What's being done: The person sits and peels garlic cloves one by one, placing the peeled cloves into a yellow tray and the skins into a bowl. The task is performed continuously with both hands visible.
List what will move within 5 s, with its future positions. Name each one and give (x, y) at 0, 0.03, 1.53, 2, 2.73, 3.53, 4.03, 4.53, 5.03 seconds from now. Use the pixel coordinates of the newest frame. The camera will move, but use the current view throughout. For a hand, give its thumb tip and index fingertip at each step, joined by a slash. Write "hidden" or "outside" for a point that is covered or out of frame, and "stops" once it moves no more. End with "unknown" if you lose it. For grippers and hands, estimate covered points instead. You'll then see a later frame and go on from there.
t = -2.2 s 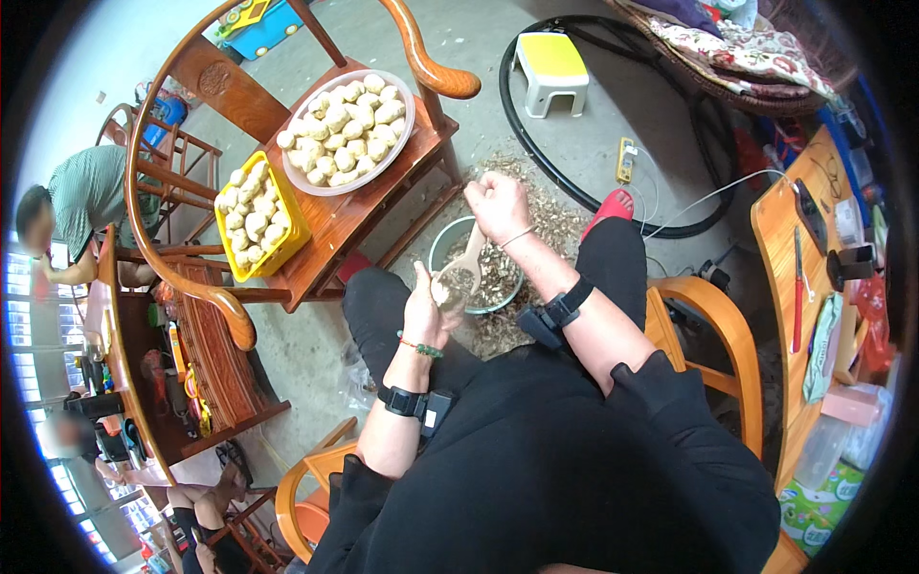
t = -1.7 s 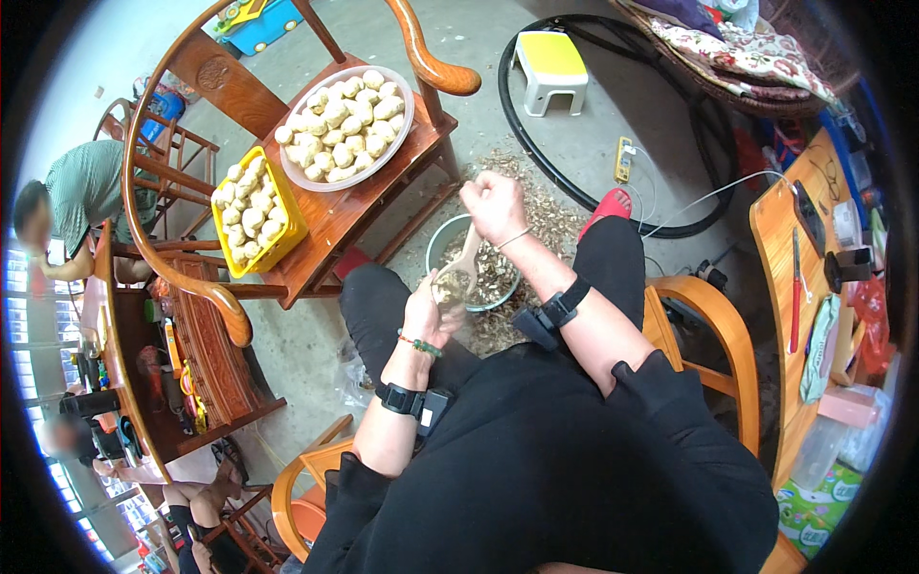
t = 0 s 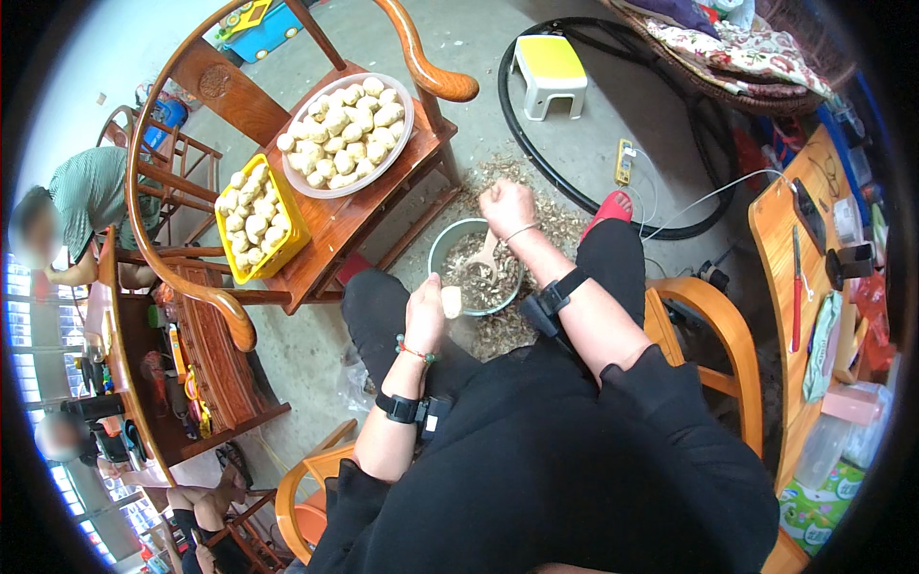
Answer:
beige Y-shaped peeler: (487, 253) (489, 249) (475, 257) (487, 243) (470, 257) (476, 249) (485, 244) (476, 254) (470, 264)
left hand: (432, 273)/(450, 286) (432, 273)/(449, 286) (417, 261)/(445, 273) (426, 270)/(445, 278) stops

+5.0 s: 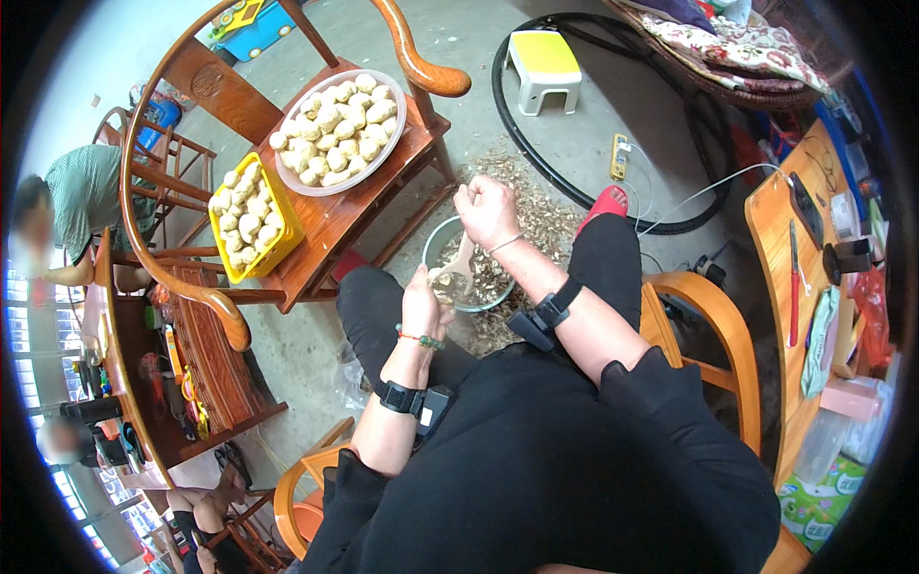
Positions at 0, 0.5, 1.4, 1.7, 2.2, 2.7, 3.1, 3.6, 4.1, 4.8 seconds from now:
beige Y-shaped peeler: (462, 260) (465, 266) (473, 246) (480, 241) (464, 263) (470, 248) (474, 248) (467, 252) (488, 231) (494, 246)
right hand: (463, 187)/(474, 200) (463, 191)/(475, 208) (481, 177)/(489, 192) (489, 176)/(496, 190) (464, 191)/(477, 207) (479, 177)/(488, 194) (482, 178)/(491, 194) (477, 178)/(488, 195) (506, 168)/(513, 183) (507, 187)/(514, 201)

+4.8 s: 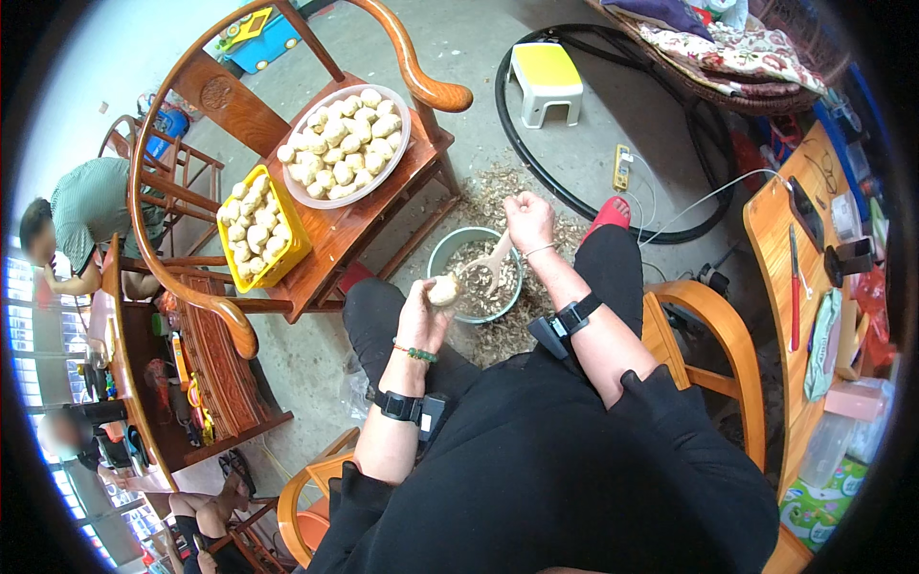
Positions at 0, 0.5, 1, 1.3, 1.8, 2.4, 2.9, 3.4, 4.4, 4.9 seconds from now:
beige Y-shaped peeler: (495, 258) (482, 263) (487, 252) (486, 254) (487, 250) (474, 263) (486, 251) stops
right hand: (508, 199)/(515, 214) (492, 200)/(501, 216) (496, 189)/(504, 203) (492, 189)/(502, 202) (496, 191)/(504, 203) (482, 193)/(491, 208) (488, 186)/(499, 196) stops

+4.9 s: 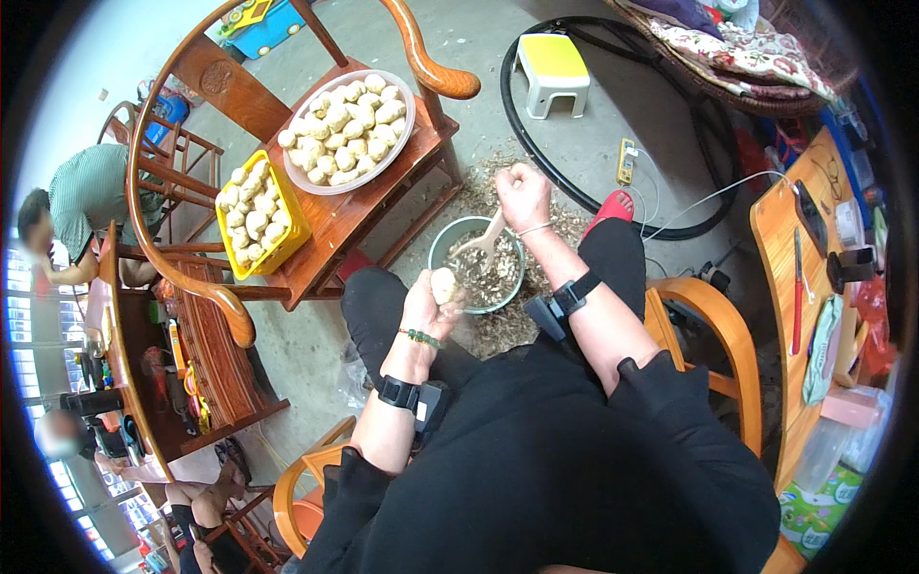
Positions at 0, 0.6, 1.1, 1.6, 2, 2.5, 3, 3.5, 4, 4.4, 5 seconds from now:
beige Y-shaped peeler: (488, 240) (499, 241) (478, 247) (485, 236) (485, 245) (507, 212) (502, 220) (505, 218) (502, 217) (500, 222) (496, 211)
small pale taro root: (442, 284) (451, 283) (443, 287) (442, 285) (447, 301) (466, 249) hidden hidden hidden hidden hidden
left hand: (431, 270)/(452, 277) (437, 258)/(455, 266) (428, 266)/(443, 275) (421, 264)/(438, 276) (443, 273)/(449, 283) (472, 258)/(454, 238) (466, 258)/(453, 249) (468, 261)/(457, 248) (464, 262)/(456, 253) (466, 267)/(459, 256) (458, 259)/(450, 247)
right hand: (499, 173)/(507, 188) (511, 177)/(519, 195) (490, 178)/(500, 194) (494, 172)/(502, 185) (496, 185)/(504, 196) (514, 167)/(524, 185) (507, 175)/(520, 194) (515, 172)/(525, 192) (514, 172)/(523, 190) (513, 172)/(525, 191) (509, 164)/(521, 184)

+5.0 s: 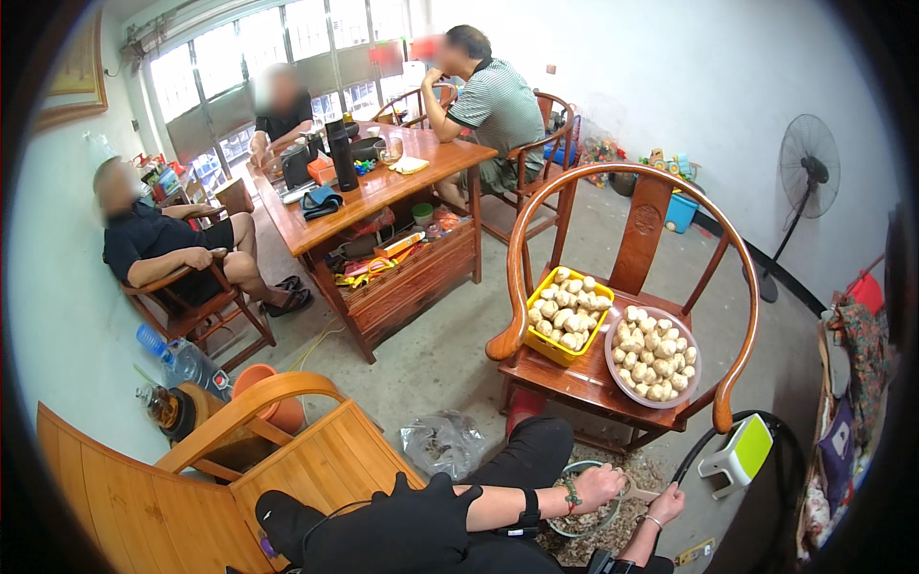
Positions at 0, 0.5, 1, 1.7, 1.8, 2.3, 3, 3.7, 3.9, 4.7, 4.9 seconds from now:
left hand: (611, 491)/(617, 481) (608, 496)/(611, 489) (606, 503)/(600, 496) (614, 499)/(624, 482) (616, 502)/(626, 487) (616, 496)/(617, 491) (613, 466)/(608, 490) (606, 467)/(598, 481) (613, 465)/(603, 481) (606, 471)/(604, 487) (604, 472)/(607, 489)

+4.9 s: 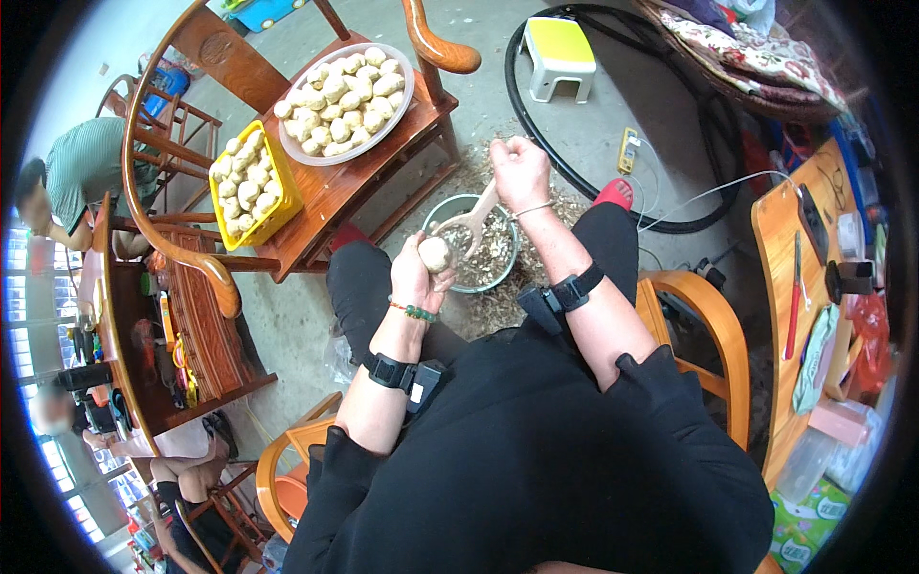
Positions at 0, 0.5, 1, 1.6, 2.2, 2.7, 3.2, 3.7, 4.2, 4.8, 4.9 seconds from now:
beige Y-shaped peeler: (477, 217) (468, 232) (480, 214) (484, 210) (476, 213) (467, 225) (463, 233) (467, 231) (464, 232) (481, 207) (473, 213)
left hand: (419, 233)/(442, 240) (429, 235)/(448, 248) (435, 239)/(452, 257) (429, 237)/(454, 250) (423, 230)/(452, 237) (426, 230)/(446, 244) (426, 234)/(443, 250) (418, 223)/(455, 242) (415, 226)/(443, 242) (403, 225)/(435, 242) (400, 221)/(438, 240)
right hand: (494, 144)/(501, 162) (478, 151)/(487, 168) (489, 145)/(499, 163) (497, 138)/(506, 156) (488, 141)/(497, 159) (479, 148)/(488, 167) (475, 149)/(486, 168) (478, 149)/(488, 169) (472, 155)/(483, 173) (498, 138)/(505, 156) (489, 141)/(498, 160)

